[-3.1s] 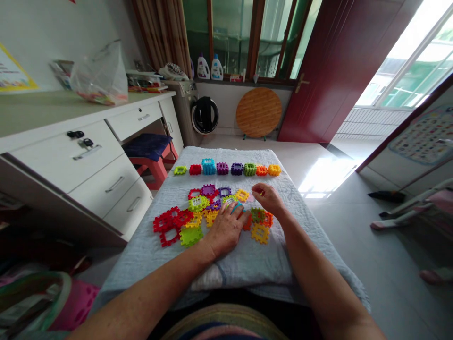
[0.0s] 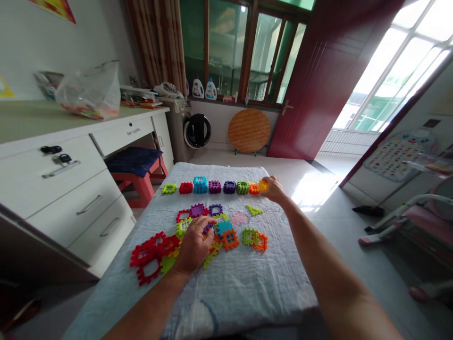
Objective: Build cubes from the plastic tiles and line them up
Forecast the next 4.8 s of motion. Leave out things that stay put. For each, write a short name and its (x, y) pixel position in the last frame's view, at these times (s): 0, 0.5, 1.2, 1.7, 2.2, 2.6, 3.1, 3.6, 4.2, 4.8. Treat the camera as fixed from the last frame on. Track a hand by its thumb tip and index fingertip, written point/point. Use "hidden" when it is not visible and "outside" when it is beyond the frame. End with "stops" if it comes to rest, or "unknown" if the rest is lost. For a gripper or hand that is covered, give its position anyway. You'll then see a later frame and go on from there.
green window tile: (251, 237) (251, 237) (251, 237) (251, 237) (251, 237) (251, 237) (248, 235) (251, 216) stops
orange square tile: (260, 243) (260, 243) (260, 243) (260, 243) (260, 243) (260, 243) (260, 243) (260, 243) (259, 243) (252, 236)
orange window tile: (230, 240) (230, 240) (230, 240) (232, 234) (235, 227) (238, 222) stops
yellow lattice tile: hidden hidden hidden (203, 246) (213, 222) (209, 219) (207, 220) (210, 222) stops
left hand: (211, 228)/(217, 224) (210, 227)/(216, 223) (212, 230)/(216, 223) (196, 265)/(203, 227) (207, 229)/(212, 222) (199, 226)/(208, 216) (197, 227)/(202, 226) (220, 254)/(223, 243) (205, 237)/(216, 227) (201, 235)/(213, 229)
right hand: (261, 192)/(261, 181) (269, 189)/(265, 180) (248, 211)/(242, 199) (232, 226)/(229, 220) (233, 236)/(231, 225) (238, 219)/(240, 212) (249, 248)/(245, 231) (254, 211)/(254, 212) (255, 246)/(257, 237) (250, 226)/(246, 223)

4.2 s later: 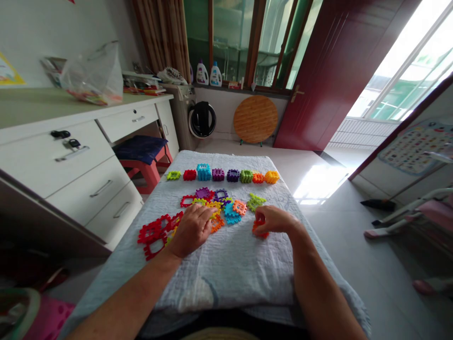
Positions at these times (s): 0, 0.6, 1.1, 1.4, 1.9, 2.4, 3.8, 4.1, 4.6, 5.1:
orange square tile: (260, 228) (253, 221) (251, 219) (251, 217) (241, 205) (253, 200) (259, 176) stops
orange window tile: (240, 207) (240, 207) (240, 207) (240, 207) (240, 207) (253, 202) (259, 178) (257, 176) stops
left hand: (208, 221)/(218, 211) (204, 218)/(215, 214) (209, 229)/(220, 221) (211, 229)/(220, 220) (214, 227)/(220, 223) (214, 227)/(220, 223) (210, 226)/(218, 218) (210, 227)/(219, 219) (208, 222)/(213, 211) (201, 215)/(205, 205)
right hand: (256, 231)/(258, 223) (252, 213)/(248, 210) (250, 227)/(251, 216) (249, 226)/(250, 214) (236, 212)/(239, 203) (252, 207)/(252, 194) (259, 183)/(260, 174) (259, 180)/(258, 173) (252, 184)/(249, 175) (214, 227)/(219, 220)

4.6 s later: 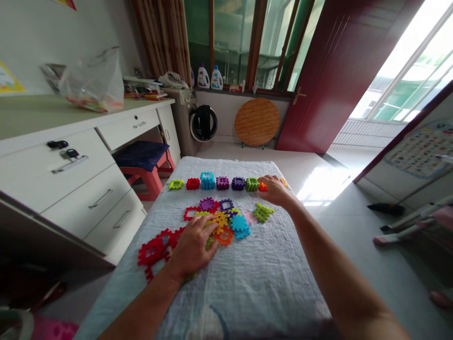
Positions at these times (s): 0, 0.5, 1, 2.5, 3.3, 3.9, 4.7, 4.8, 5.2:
light blue tile: (240, 227) (240, 227) (240, 227) (240, 227) (247, 229) (248, 235) stops
yellow lattice tile: (220, 220) (220, 220) (218, 224) (252, 222) (257, 215) (243, 240) (261, 229) (260, 229) (268, 218)
left hand: (215, 239)/(220, 225) (207, 230)/(211, 219) (211, 233)/(216, 221) (223, 235)/(234, 219) (244, 252)/(249, 222) (223, 236)/(231, 221) (185, 225)/(186, 216) (188, 224)/(189, 217) (185, 217)/(187, 210)
right hand: (260, 194)/(256, 184) (221, 244)/(226, 236) (224, 229)/(222, 229) (252, 231)/(246, 216) (252, 219)/(252, 208) (242, 251)/(237, 235) (259, 238)/(255, 223) (258, 239)/(256, 224) (266, 222)/(262, 210)

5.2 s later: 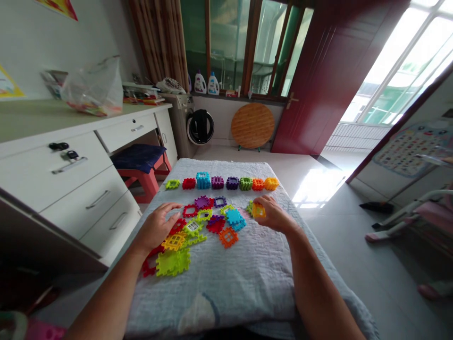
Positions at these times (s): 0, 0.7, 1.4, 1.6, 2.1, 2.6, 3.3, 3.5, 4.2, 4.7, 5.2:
orange window tile: (228, 237) (228, 237) (228, 237) (228, 237) (237, 234) (237, 238) (236, 242) stops
yellow lattice tile: (258, 212) (271, 182) stops
lime window tile: (193, 227) (193, 227) (193, 227) (193, 227) (206, 230) (219, 232) (219, 225) stops
red square tile: hidden hidden hidden (165, 243) (165, 243) (167, 246) (168, 241) (166, 242) (166, 207) (176, 221) (176, 221)
left hand: (180, 213)/(182, 207) (178, 219)/(177, 215) (172, 218)/(170, 223) (177, 217)/(178, 218) (176, 212)/(179, 209) (180, 234)/(178, 228) (165, 249)/(169, 236) (168, 243)/(172, 233) (167, 210)/(170, 208) (170, 239)/(165, 235) (168, 241)/(168, 229)
right hand: (258, 217)/(253, 206) (274, 184)/(268, 177) (247, 225)/(239, 213) (222, 239)/(216, 218) (204, 249)/(201, 245) (218, 239)/(215, 236) (228, 225)/(223, 226) (229, 223)/(226, 225) stops

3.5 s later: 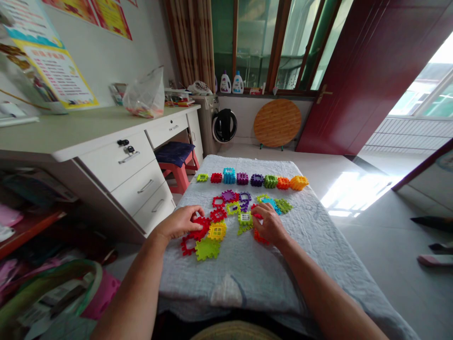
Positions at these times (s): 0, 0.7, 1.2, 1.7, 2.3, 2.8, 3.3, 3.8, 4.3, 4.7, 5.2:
red square tile: (200, 226) (200, 196) (208, 209) (208, 209) (208, 209) (208, 207) (208, 206) (214, 176) stops
red frame tile: hidden (202, 222) (202, 224) (200, 221) (202, 211) (207, 205) (208, 204) (213, 174) stops
left hand: (201, 227)/(204, 220) (201, 199)/(203, 197) (203, 224)/(198, 221) (201, 226)/(201, 216) (205, 221)/(204, 207) (211, 211)/(205, 205) (207, 215)/(206, 209) (212, 183)/(212, 175) (214, 180)/(217, 173) (215, 181)/(218, 166) (219, 219)/(217, 212)

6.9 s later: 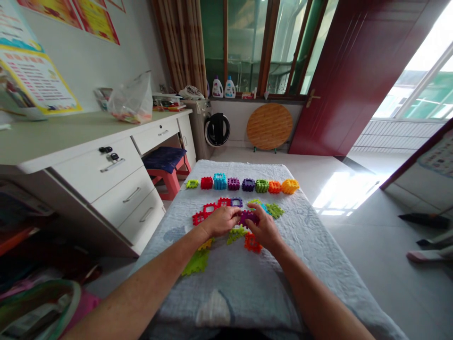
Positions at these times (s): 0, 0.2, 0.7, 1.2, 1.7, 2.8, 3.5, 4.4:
purple solid tile: (247, 217) (249, 216) (256, 219) stops
crimson square tile: (224, 202) (225, 202) (225, 202) (208, 196) (201, 208) (193, 212) (198, 213) (201, 210)
left hand: (241, 220)/(243, 221) (223, 207)/(227, 204) (222, 208)/(227, 199) (205, 199)/(210, 198) (198, 209)/(202, 209) (198, 218)/(199, 216) (200, 222)/(202, 213) (206, 221)/(202, 211)
right hand: (248, 220)/(246, 207) (252, 217)/(249, 208) (265, 211)/(260, 201) (263, 212)/(258, 204) (261, 213)/(257, 206) stops

